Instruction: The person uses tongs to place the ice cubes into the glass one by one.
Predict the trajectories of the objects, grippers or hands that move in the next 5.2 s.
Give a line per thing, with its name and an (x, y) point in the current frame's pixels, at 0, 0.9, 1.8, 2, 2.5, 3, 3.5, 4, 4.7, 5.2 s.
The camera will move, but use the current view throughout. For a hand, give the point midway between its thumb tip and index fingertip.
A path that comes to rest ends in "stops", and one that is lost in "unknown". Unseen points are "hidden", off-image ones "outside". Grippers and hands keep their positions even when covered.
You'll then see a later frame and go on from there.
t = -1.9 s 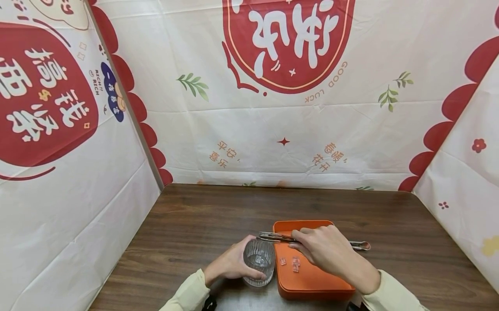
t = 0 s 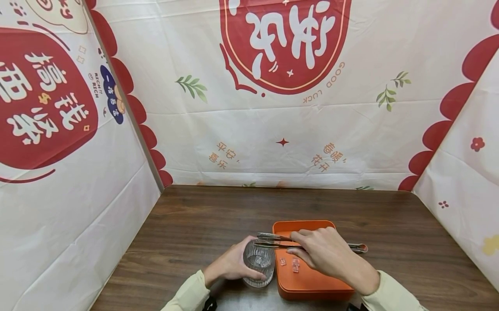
metal tongs: (310, 244) (326, 242) (335, 241) (335, 240) (334, 241) (328, 240) (322, 238) stops
right hand: (301, 249) (311, 243) (322, 241) (322, 241) (322, 242) (318, 242) (315, 242) (313, 242) stops

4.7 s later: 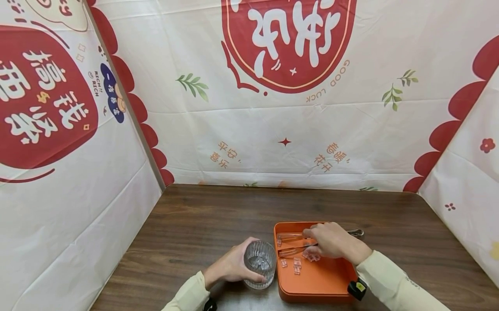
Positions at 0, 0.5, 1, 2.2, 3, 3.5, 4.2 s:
metal tongs: (321, 238) (322, 239) (322, 241) (326, 239) (334, 240) stops
clear ice cube: (279, 242) (280, 245) (280, 246) (283, 243) (288, 240) (289, 237) (285, 234)
right hand: (313, 245) (313, 247) (317, 249) (321, 247) (328, 247) (330, 245) (329, 243)

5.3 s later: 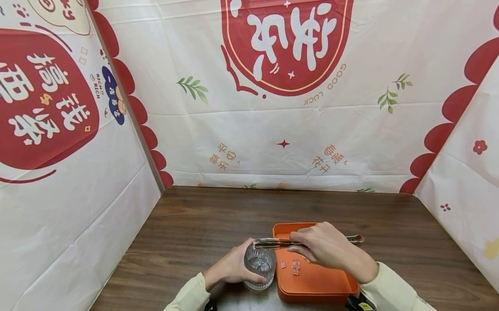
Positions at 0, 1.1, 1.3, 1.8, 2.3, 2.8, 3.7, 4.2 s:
metal tongs: (310, 241) (309, 243) (309, 243) (313, 243) (320, 244) (330, 243) (334, 249) (328, 255)
clear ice cube: (258, 244) (259, 248) (262, 260) hidden hidden hidden hidden hidden
right hand: (303, 250) (302, 251) (302, 251) (306, 252) (310, 252) (317, 245) (322, 252) (317, 258)

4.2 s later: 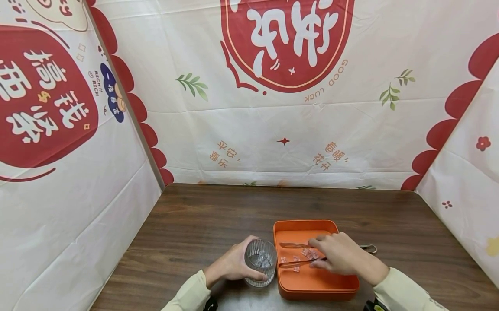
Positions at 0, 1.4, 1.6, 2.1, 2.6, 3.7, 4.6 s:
metal tongs: (328, 252) (325, 253) (325, 253) (327, 252) (333, 246) (341, 236) (325, 235)
clear ice cube: (297, 260) (298, 260) (298, 260) (299, 260) (303, 255) (307, 240) (289, 239)
right hand: (317, 255) (318, 259) (317, 259) (319, 257) (325, 253) (332, 240) (316, 242)

